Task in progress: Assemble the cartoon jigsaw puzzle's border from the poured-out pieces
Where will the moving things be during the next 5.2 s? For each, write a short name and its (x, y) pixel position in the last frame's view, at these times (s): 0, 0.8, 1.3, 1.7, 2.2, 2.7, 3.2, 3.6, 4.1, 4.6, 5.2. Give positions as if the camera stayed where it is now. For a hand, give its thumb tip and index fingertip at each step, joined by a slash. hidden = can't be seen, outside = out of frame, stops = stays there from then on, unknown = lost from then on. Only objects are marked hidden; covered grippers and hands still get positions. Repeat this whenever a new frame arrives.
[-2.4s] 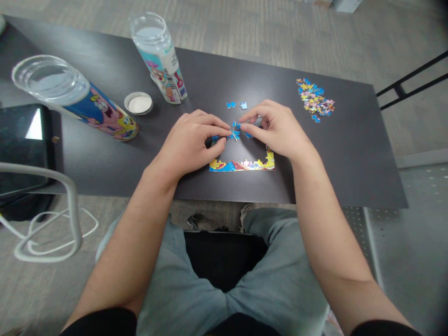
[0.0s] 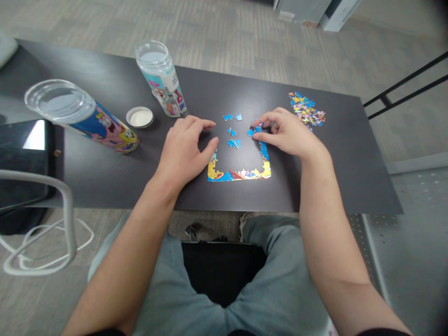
blue corner puzzle piece: (239, 117) (239, 117) (239, 117) (242, 123) (241, 127) (245, 127) (252, 132) (253, 131) (253, 133) (219, 144) (212, 145)
left hand: (212, 140)/(216, 129) (212, 141)/(217, 132) (210, 137)/(215, 131) (212, 139)/(215, 131) (210, 137)/(214, 132) (210, 137)/(214, 133) (205, 140)/(212, 137) (205, 138)/(211, 138) (207, 139)/(212, 138) (210, 149)/(212, 138) (210, 153)/(211, 135)
right hand: (249, 139)/(251, 130) (253, 138)/(261, 130) (243, 128)/(240, 117) (240, 127)/(241, 121) (241, 131)/(242, 125) (242, 132)/(244, 124) (249, 137)/(251, 130) (249, 139)/(254, 131) (246, 140)/(255, 131) (217, 142)/(221, 138) (209, 149)/(214, 140)

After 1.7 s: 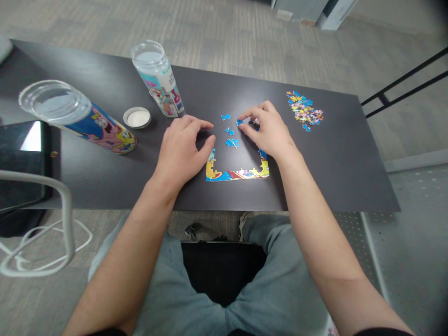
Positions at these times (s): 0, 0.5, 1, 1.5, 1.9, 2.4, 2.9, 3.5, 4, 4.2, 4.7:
blue corner puzzle piece: (239, 122) (239, 127) (243, 126) (250, 131) (251, 131) (251, 133) (216, 144) (210, 145) stops
left hand: (209, 139)/(213, 131) (207, 137)/(212, 132) (208, 137)/(212, 132) (203, 140)/(209, 137) (203, 138)/(209, 138) (204, 139)/(210, 138) (208, 149)/(210, 137) (208, 153)/(209, 135) (209, 153)/(216, 140) stops
right hand: (237, 127)/(238, 121) (239, 130)/(240, 125) (240, 132)/(242, 123) (247, 136)/(249, 129) (247, 138)/(252, 131) (244, 139)/(253, 130) (214, 142)/(219, 138) (207, 149)/(212, 140) (232, 144)/(238, 134) (229, 151)/(233, 139) (233, 138)/(236, 131)

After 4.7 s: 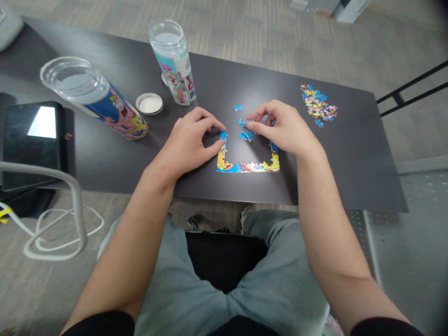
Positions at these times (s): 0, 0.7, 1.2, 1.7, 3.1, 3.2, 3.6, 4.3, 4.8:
blue puzzle piece: (238, 108) (242, 114) (241, 114) (240, 116) (228, 131) (227, 133) stops
right hand: (244, 129)/(246, 123) (242, 119)/(240, 113) (240, 121)/(240, 112) (241, 120)/(237, 115) (228, 139)/(227, 132) (228, 139)/(226, 133) (229, 140)/(227, 135) (228, 137)/(226, 133) (228, 142)/(227, 134)

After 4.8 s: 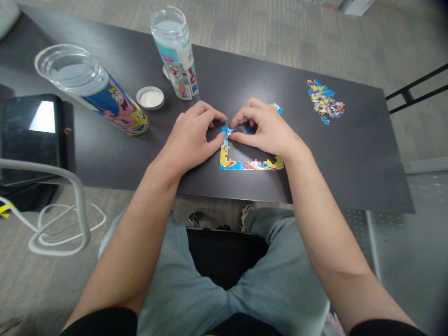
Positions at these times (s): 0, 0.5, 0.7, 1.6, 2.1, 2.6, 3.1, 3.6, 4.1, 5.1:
blue puzzle piece: hidden hidden hidden (246, 134) (240, 133) (236, 131) (247, 131) stops
right hand: (231, 138)/(230, 130) (231, 136)/(229, 131) (233, 130)/(231, 127) (246, 136)/(249, 125) (238, 139)/(242, 130) (234, 138)/(238, 130) (246, 132)/(253, 126) (264, 124)/(267, 115) (284, 112)/(284, 109) (243, 127)/(249, 118)

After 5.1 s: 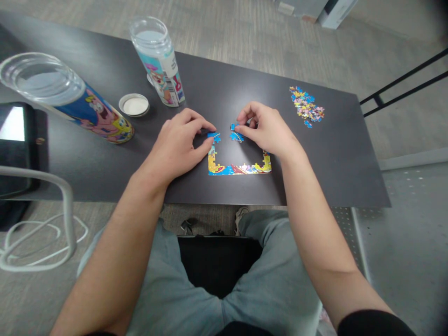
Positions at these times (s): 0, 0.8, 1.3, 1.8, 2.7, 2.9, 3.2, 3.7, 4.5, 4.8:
blue puzzle piece: hidden (261, 125) (234, 126) (222, 135) (226, 138) stops
right hand: (231, 132)/(237, 124) (255, 133)/(263, 125) (225, 131)/(234, 125) (215, 137)/(222, 134) (234, 139)/(240, 130) (231, 143)/(235, 136) (239, 143)/(243, 135) (233, 130)/(236, 125) (228, 133)/(231, 125) (226, 139)/(230, 136)

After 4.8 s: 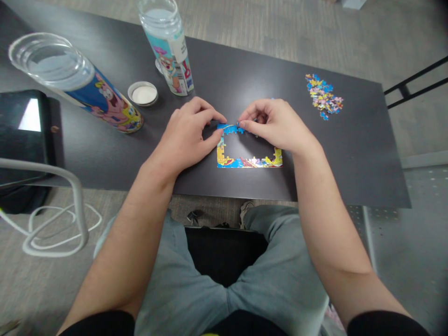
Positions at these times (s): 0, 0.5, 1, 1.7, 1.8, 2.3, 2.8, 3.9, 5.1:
blue puzzle piece: (239, 125) (239, 129) (237, 127) (261, 122) (261, 122) (261, 122) (261, 122) hidden (259, 126)
right hand: (235, 130)/(239, 127) (231, 128)/(240, 125) (231, 136)/(239, 130) (259, 132)/(261, 119) (258, 136)/(257, 119) (248, 136)/(253, 123) (244, 135)/(251, 127) (239, 133)/(243, 126) (253, 134)/(261, 125)

